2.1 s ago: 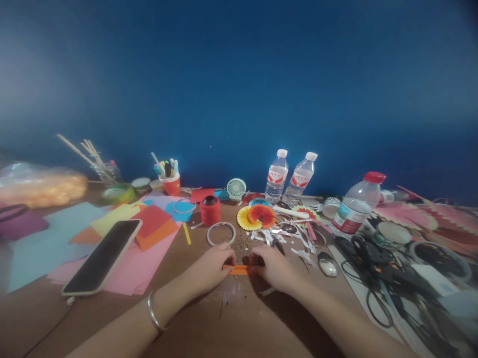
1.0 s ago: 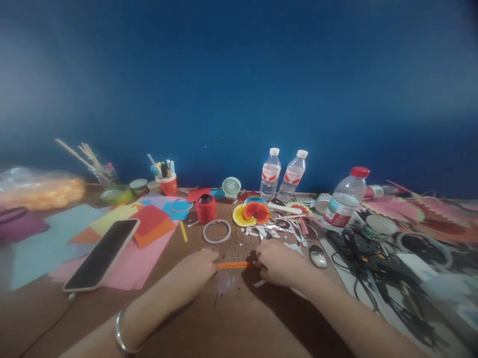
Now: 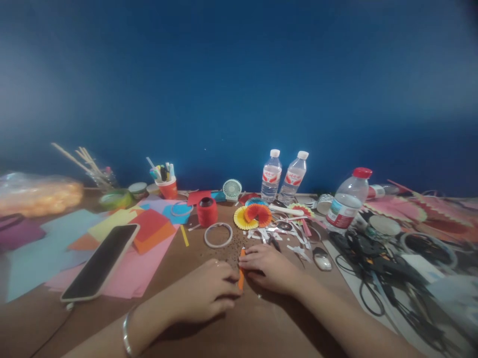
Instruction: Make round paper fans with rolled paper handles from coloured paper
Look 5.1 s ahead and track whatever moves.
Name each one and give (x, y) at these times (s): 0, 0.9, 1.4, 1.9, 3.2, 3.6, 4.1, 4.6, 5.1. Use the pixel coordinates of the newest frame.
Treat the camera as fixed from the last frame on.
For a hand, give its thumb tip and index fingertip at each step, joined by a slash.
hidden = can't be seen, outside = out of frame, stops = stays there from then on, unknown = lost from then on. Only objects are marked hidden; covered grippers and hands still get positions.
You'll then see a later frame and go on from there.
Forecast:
white tape roll: (218, 235) (218, 235) (218, 235) (226, 237) (235, 249) (225, 246) (225, 249) (231, 248) (220, 243)
left hand: (235, 308)/(245, 297) (240, 276)/(244, 271) (233, 258)/(237, 258) (229, 247)/(228, 252) (236, 268)/(243, 269) (229, 265)/(229, 261) (232, 268)/(235, 266) (231, 258)/(235, 262) (226, 250)/(229, 255)
right hand: (250, 274)/(238, 268) (250, 273)/(243, 269) (260, 244)/(250, 247) (252, 247)/(246, 244) (249, 250)/(248, 247) (247, 258)/(242, 243) (246, 260)/(242, 260) (253, 240)/(255, 245) (255, 244)/(266, 216)

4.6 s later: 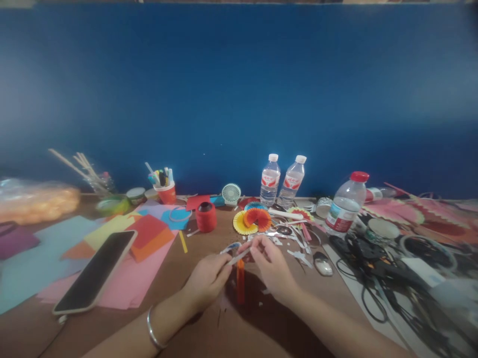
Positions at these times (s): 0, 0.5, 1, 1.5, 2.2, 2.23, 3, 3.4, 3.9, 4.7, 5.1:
folded orange paper strip: (240, 279) (240, 279) (240, 279) (240, 279) (240, 279) (240, 279) (239, 279) (243, 286) (241, 297) (249, 212) (251, 214)
white tape roll: (231, 255) (219, 250) (231, 263) (228, 260) (226, 254) (226, 254) (209, 247) (209, 247) (209, 247) hidden hidden
strip of white tape: hidden hidden hidden hidden hidden hidden (254, 241) (253, 247) (235, 266) (243, 223) (246, 222)
left hand: (230, 265)/(235, 269) (225, 257)/(228, 262) (225, 272)/(226, 282) (223, 270)/(225, 278) (227, 259)/(233, 269) (227, 258)/(232, 269) (231, 277)/(245, 274) (234, 316)/(241, 288) (230, 319)/(242, 309) (248, 215)/(241, 210) (249, 229)/(244, 219)
right hand: (253, 247)/(254, 251) (255, 250)/(265, 222) (249, 265)/(240, 234) (250, 252)/(249, 240) (245, 264)/(237, 265) (246, 264)/(238, 265) (260, 243)/(257, 244) (257, 251)/(257, 252) (253, 296)/(236, 269) (257, 222)/(255, 229) (254, 220)/(254, 229)

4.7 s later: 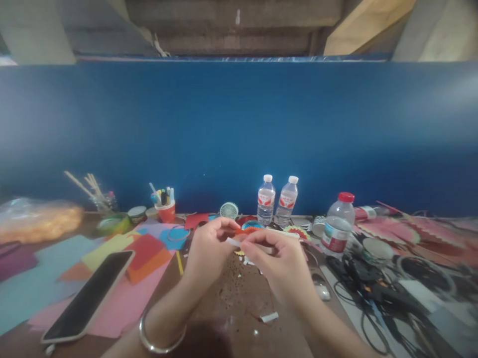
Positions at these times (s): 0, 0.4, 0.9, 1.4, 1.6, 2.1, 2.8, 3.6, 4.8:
folded orange paper strip: (243, 233) (245, 235) (242, 238) (243, 239) (243, 239) (244, 239) (245, 239) (249, 240) (255, 240)
left hand: (243, 236)/(236, 230) (242, 250)/(239, 240) (241, 247)/(240, 239) (241, 246)/(240, 239) (240, 245)/(240, 240) (239, 244)/(240, 241) (238, 242)/(238, 243) (231, 244)/(232, 247) (235, 255)/(237, 253)
right hand: (249, 243)/(247, 250) (247, 241)/(246, 250) (246, 242)/(247, 250) (246, 242)/(247, 249) (246, 243)/(247, 250) (247, 242)/(247, 251) (247, 243)/(247, 250) (249, 248)/(247, 254) (252, 251)/(253, 261)

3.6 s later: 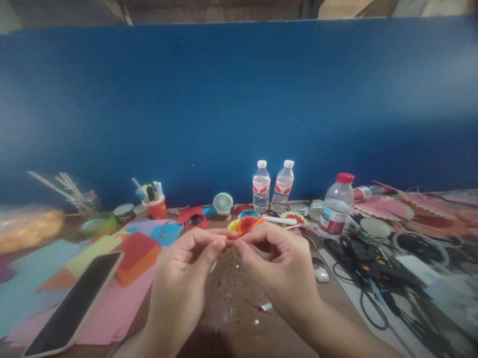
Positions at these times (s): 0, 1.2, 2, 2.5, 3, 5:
folded orange paper strip: (240, 236) (246, 237) (247, 238) (231, 242) (224, 244) (233, 292)
left hand: (220, 241)/(222, 244) (224, 254)/(226, 252) (222, 256)/(226, 258) (209, 240)/(206, 244) (210, 239)/(210, 240) (174, 311)/(182, 315)
right hand: (241, 244)/(239, 251) (244, 250)/(244, 262) (240, 251)/(241, 260) (245, 244)/(246, 254) (243, 243)/(242, 251) (266, 280)/(256, 290)

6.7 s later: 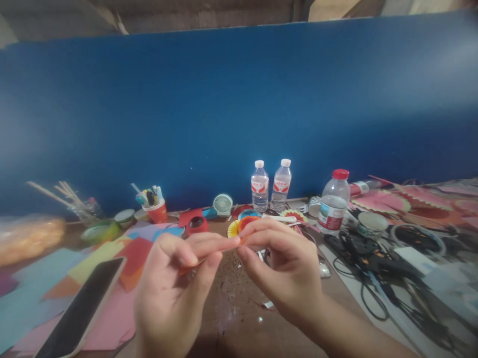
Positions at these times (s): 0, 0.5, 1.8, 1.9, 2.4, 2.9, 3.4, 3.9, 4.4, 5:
folded orange paper strip: (220, 253) (219, 252) (219, 252) (219, 252) (225, 251) (226, 245) (219, 233) (225, 236) stops
strip of white tape: hidden hidden (221, 243) (221, 243) (227, 243) (228, 235) (221, 225) (226, 230) (222, 227) hidden
left hand: (212, 252)/(191, 265) (207, 243)/(182, 261) (205, 243)/(182, 253) (206, 243)/(183, 253) (209, 243)/(193, 254) (214, 239)/(203, 252) (207, 225)/(203, 233) (213, 230)/(204, 240) (208, 224)/(199, 235) (209, 226)/(198, 232)
right hand: (242, 249)/(239, 253) (244, 247)/(245, 247) (250, 241)/(261, 257) (249, 240)/(263, 257) (253, 238)/(265, 253) (249, 226)/(259, 236) (233, 233)/(235, 220) (245, 223)/(249, 240) (242, 223)/(243, 231) (260, 206)/(247, 208)

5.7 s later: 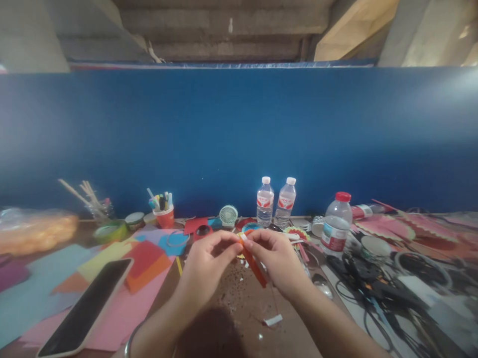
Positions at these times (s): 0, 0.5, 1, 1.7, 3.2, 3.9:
folded orange paper strip: (253, 264) (249, 253) (250, 255) (248, 255) (235, 249) (227, 234)
left hand: (242, 246)/(243, 243) (237, 243)/(240, 245) (238, 251)/(242, 255) (237, 249)/(240, 252) (227, 229)/(224, 233) (212, 221)/(209, 223)
right hand: (245, 239)/(245, 251) (247, 249)/(237, 245) (250, 252)/(243, 256) (248, 250)/(241, 251) (252, 239)/(252, 246) (244, 237)/(242, 242)

